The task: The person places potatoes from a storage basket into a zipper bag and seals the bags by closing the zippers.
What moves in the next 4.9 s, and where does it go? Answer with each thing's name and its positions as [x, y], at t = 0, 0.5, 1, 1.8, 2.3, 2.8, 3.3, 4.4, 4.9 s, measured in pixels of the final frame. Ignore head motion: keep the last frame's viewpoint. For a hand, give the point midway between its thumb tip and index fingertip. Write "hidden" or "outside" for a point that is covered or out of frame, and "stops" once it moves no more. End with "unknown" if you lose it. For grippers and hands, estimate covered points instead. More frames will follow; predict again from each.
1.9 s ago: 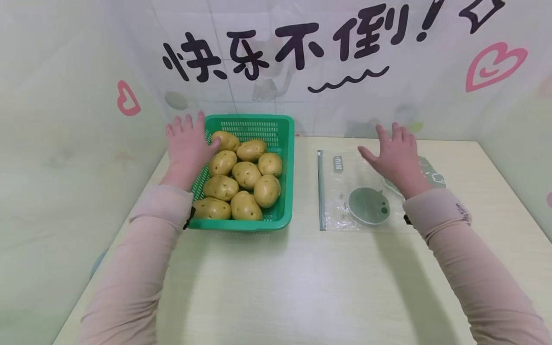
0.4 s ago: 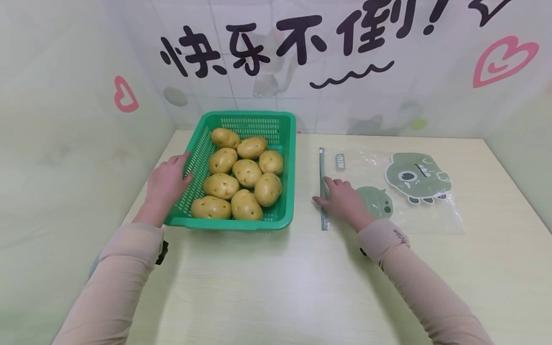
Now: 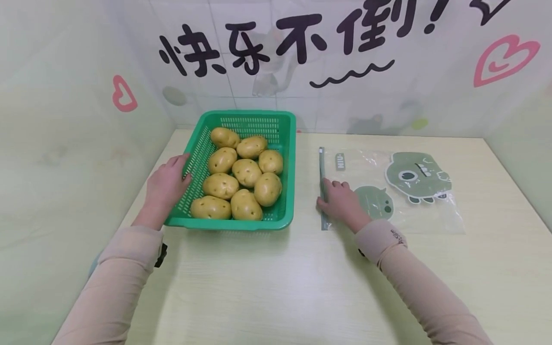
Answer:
clear zipper bag with green dinosaur print: [388, 190] [388, 188] [391, 187] [385, 162] [383, 154] [376, 155] [364, 155] stops
left hand: [182, 164] [183, 164] [182, 164] [182, 164] [182, 164] [181, 165] [181, 165] [207, 156] [244, 165]
right hand: [313, 188] [316, 187] [327, 183] [349, 164] [358, 154] [357, 148] [355, 150] [356, 153] [357, 154]

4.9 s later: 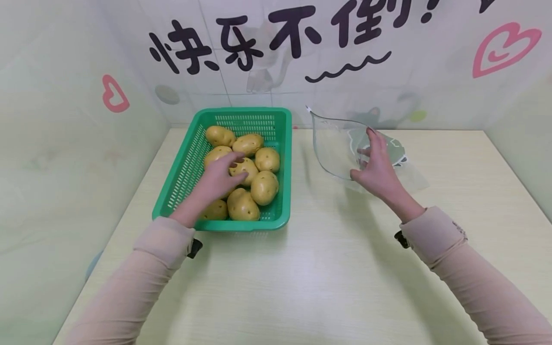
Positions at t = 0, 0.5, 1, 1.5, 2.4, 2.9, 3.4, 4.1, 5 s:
round yellow potato: [265, 188] [265, 188] [266, 187] [266, 186] [265, 173] [270, 155] [273, 144] [306, 130] [332, 144]
left hand: [240, 163] [258, 177] [263, 185] [263, 186] [262, 170] [266, 152] [267, 138] [295, 123] [323, 138]

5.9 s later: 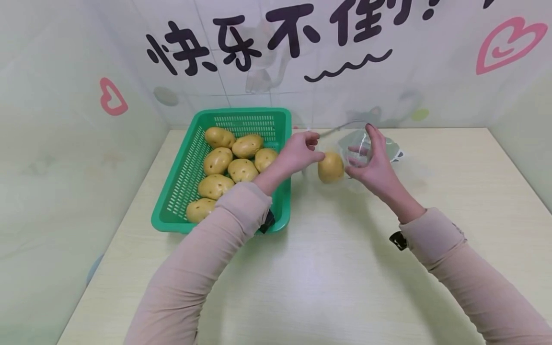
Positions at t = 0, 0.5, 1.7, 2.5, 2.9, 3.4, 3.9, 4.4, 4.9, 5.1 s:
clear zipper bag with green dinosaur print: [355, 157] [354, 156] [353, 146] [345, 133] stops
round yellow potato: [331, 168] [334, 168] [335, 158] [338, 157] [338, 159] stops
left hand: [315, 146] [301, 150] [303, 133] [293, 103] [293, 106] [298, 100] [289, 97] [267, 123] [252, 147] [248, 155]
right hand: [348, 145] [351, 141] [368, 117] [380, 106] [378, 108] [368, 107] [366, 107] [364, 108] stops

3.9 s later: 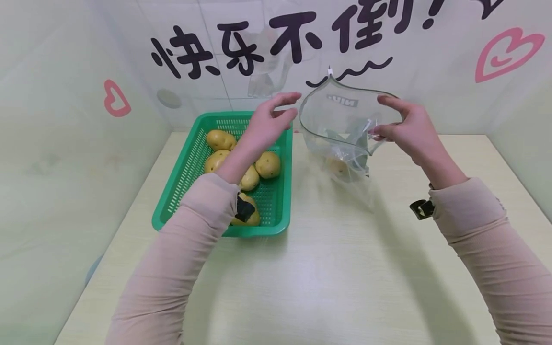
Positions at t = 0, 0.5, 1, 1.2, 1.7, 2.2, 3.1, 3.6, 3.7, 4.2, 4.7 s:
left hand: [291, 102] [269, 126] [254, 149] [250, 157] [240, 176] [237, 190] [244, 201] [246, 206] stops

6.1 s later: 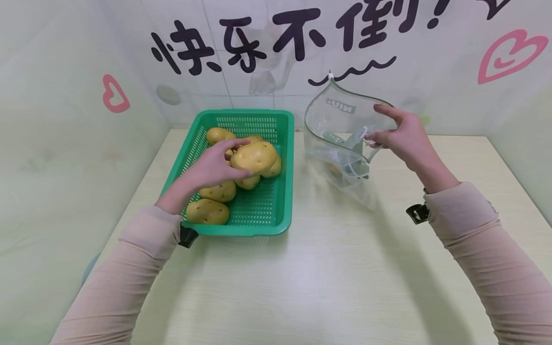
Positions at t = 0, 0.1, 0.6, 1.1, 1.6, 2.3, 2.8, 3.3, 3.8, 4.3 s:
large oval yellow potato: [254, 158] [254, 155] [259, 131] [274, 108] [307, 106] [326, 118] [325, 123] [321, 159] [322, 166] [322, 166]
left hand: [243, 158] [244, 155] [248, 133] [263, 109] [296, 107] [318, 115] [320, 121] [318, 120] [283, 121] [253, 140]

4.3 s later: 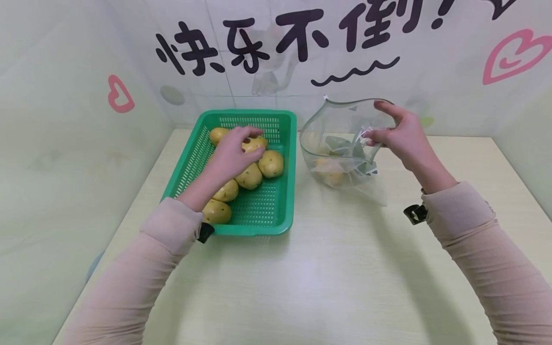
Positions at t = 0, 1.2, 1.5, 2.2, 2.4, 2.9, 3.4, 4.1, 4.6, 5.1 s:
oblong yellow potato with dark spots: [215, 212] [215, 212] [215, 212] [215, 212] [215, 212] [220, 210] [224, 208] [226, 205] [234, 190] [240, 176]
left hand: [255, 141] [222, 183] [220, 190] [215, 199] [213, 201] [213, 210] [209, 212] [214, 208] [220, 195] [228, 178]

